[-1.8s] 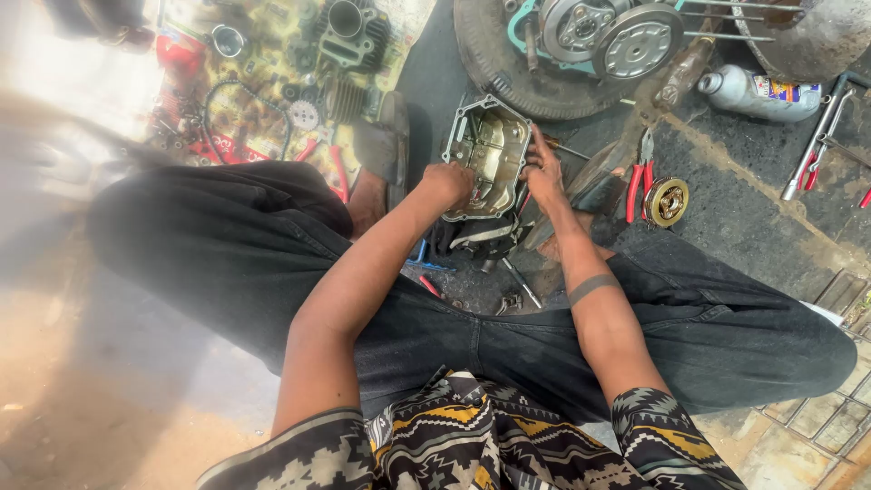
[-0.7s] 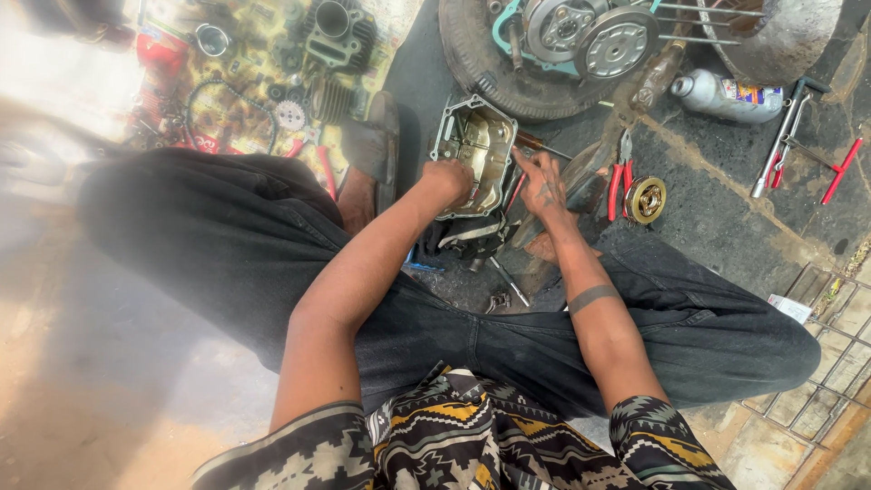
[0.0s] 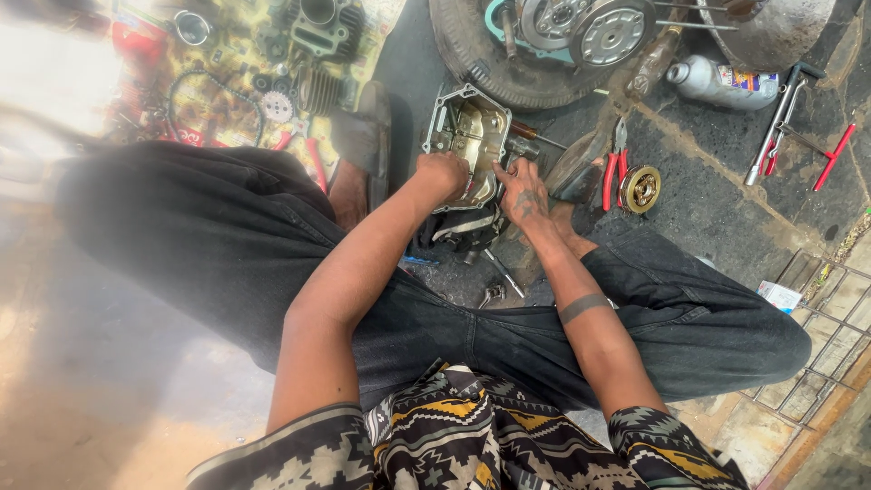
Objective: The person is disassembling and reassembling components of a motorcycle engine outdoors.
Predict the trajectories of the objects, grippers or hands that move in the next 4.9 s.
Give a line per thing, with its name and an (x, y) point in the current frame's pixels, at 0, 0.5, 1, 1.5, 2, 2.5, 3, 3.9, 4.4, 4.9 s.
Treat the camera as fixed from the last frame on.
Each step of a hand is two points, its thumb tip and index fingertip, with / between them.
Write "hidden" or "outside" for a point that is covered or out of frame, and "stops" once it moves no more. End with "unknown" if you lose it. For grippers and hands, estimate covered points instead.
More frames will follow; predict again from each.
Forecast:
left hand: (451, 182)/(457, 168) (450, 186)/(457, 168) (453, 188)/(455, 176) (451, 186)/(457, 169) (450, 187)/(455, 171) (454, 185)/(457, 168) (454, 186)/(458, 170) (451, 188)/(454, 173) (467, 171)/(468, 166) (481, 172)/(473, 161)
right hand: (512, 191)/(492, 163) (501, 200)/(502, 158) (491, 200)/(502, 163) (491, 197)/(512, 163) (491, 210)/(499, 165) (487, 237)/(491, 192) (487, 233)/(492, 203) (468, 222)/(496, 202) (486, 213)/(488, 172) (485, 207)/(488, 172)

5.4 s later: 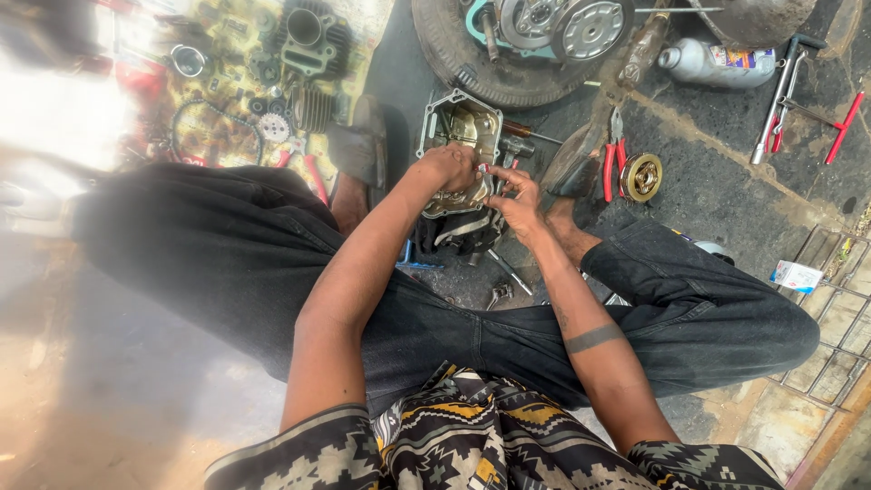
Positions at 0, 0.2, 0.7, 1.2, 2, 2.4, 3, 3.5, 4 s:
left hand: (480, 173)/(468, 160) (474, 173)/(467, 159) (455, 161)/(456, 164) (458, 161)/(456, 158) (457, 159)/(456, 157) (468, 162)/(460, 154) (464, 153)/(462, 155) (461, 160)/(459, 159) (465, 161)/(455, 158)
right hand: (483, 207)/(485, 171) (483, 205)/(485, 169) (514, 229)/(505, 192) (483, 238)/(495, 189) (497, 235)/(493, 198) (495, 226)/(495, 185) (488, 238)/(489, 194) (445, 253)/(457, 214) (457, 272)/(455, 252)

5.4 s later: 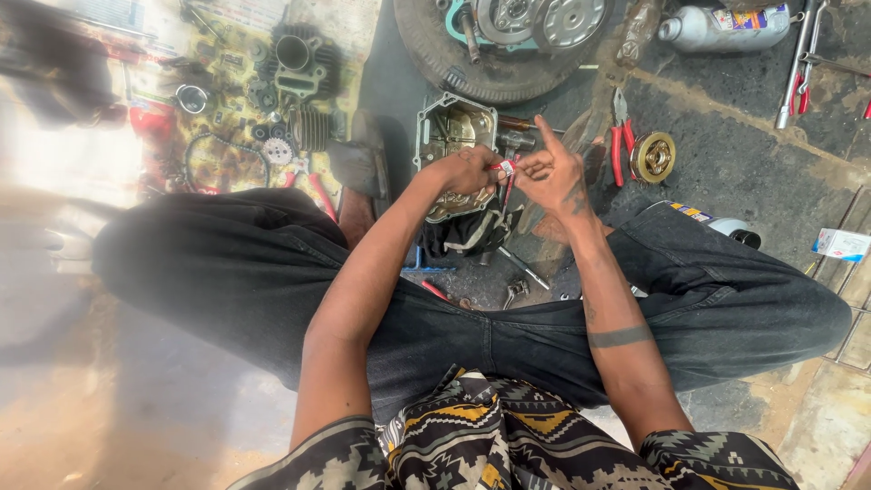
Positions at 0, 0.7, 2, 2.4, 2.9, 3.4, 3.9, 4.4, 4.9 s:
small red and white sealant tube: (505, 169) (500, 165) (498, 172) (470, 154) (471, 158) (473, 144) (470, 141) (458, 142) (462, 143)
left hand: (506, 174)/(501, 180) (505, 173)/(499, 182) (492, 177)/(492, 178) (474, 169)/(457, 149) (477, 168)/(462, 150) (475, 146)/(474, 153) (474, 135)/(481, 145) (465, 132)/(470, 141) (472, 122)/(472, 138)
right hand: (515, 172)/(538, 116) (512, 167)/(529, 122) (516, 163)/(545, 114) (511, 192)/(527, 137) (510, 196)/(524, 136) (490, 144)/(505, 99) (479, 142)/(504, 85) (465, 142)/(499, 76) (468, 138)/(485, 61)

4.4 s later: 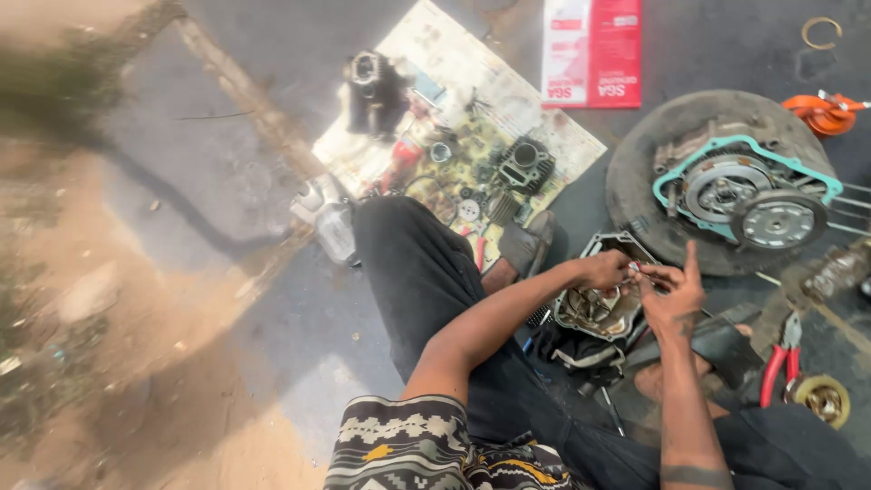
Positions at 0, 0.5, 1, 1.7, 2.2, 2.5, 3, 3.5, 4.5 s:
silver metal engine clutch cover: (603, 289) (603, 289) (603, 289) (603, 289) (603, 289) (640, 269) (624, 260) (652, 279) (850, 367)
small red and white sealant tube: (633, 269) (642, 265) (662, 249) (684, 255) (739, 323) (734, 330) stops
left hand: (635, 272)/(634, 282) (645, 267)/(637, 280) (669, 248)/(670, 263) (699, 250)/(707, 259) (615, 360)/(621, 348) (635, 274)/(619, 268) (584, 209)/(581, 230) (618, 235)/(631, 259) (753, 277)/(797, 301)
right hand: (636, 275)/(695, 241) (642, 272)/(689, 224) (675, 269)/(736, 231) (715, 282)/(796, 261) (705, 330)/(718, 318) (619, 351)/(630, 351) (675, 293)/(662, 282) (744, 273)/(722, 277) outside

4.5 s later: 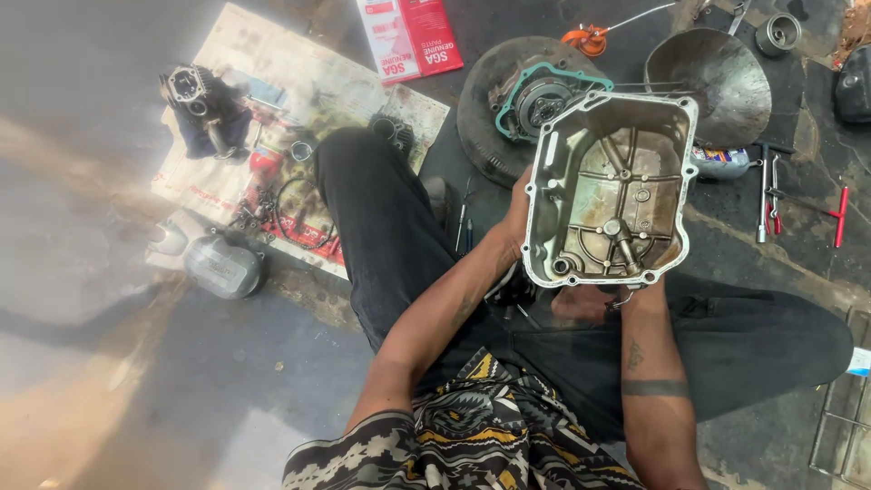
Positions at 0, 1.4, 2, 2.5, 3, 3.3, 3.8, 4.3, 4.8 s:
silver metal engine clutch cover: (610, 189) (614, 146) (692, 123) (779, 71) (703, 42) (626, 111) (568, 142) (567, 150) (561, 149)
left hand: (538, 161)/(569, 166) (603, 187)/(544, 101) (636, 151)/(566, 50) (712, 89)/outside (607, 92)/(582, 34) (551, 127)/(536, 110) (515, 161)/(495, 144) (511, 174)/(493, 145) (508, 176)/(491, 145)
right hand: (680, 186)/(641, 161) (710, 176)/(697, 141) (683, 179)/(820, 137) outside (759, 89)/(801, 44) (657, 124)/(674, 107) (593, 152)/(619, 123) (583, 161)/(608, 127) (579, 162)/(600, 127)

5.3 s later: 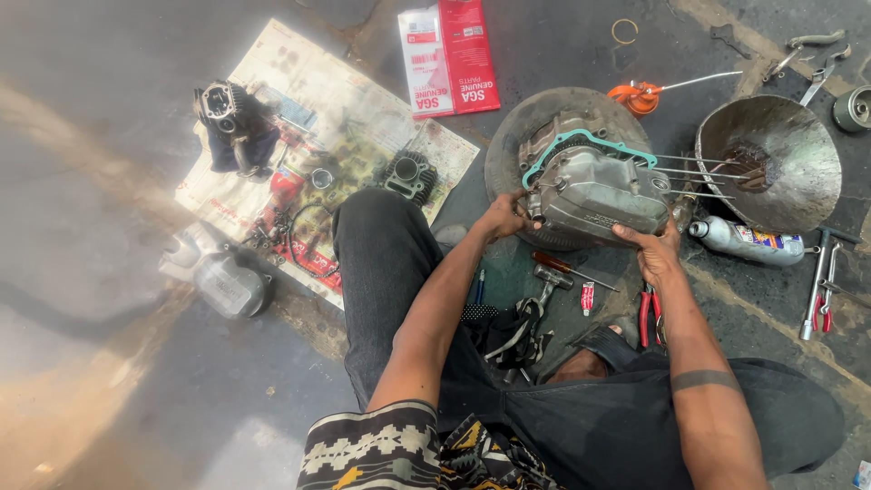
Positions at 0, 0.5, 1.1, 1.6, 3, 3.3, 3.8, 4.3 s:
right hand: (617, 231)/(644, 194) (611, 232)/(641, 195) (619, 210)/(645, 183) (612, 218)/(644, 179) (618, 219)/(642, 188) (618, 220)/(643, 187) (618, 217)/(644, 187) (625, 210)/(656, 179)

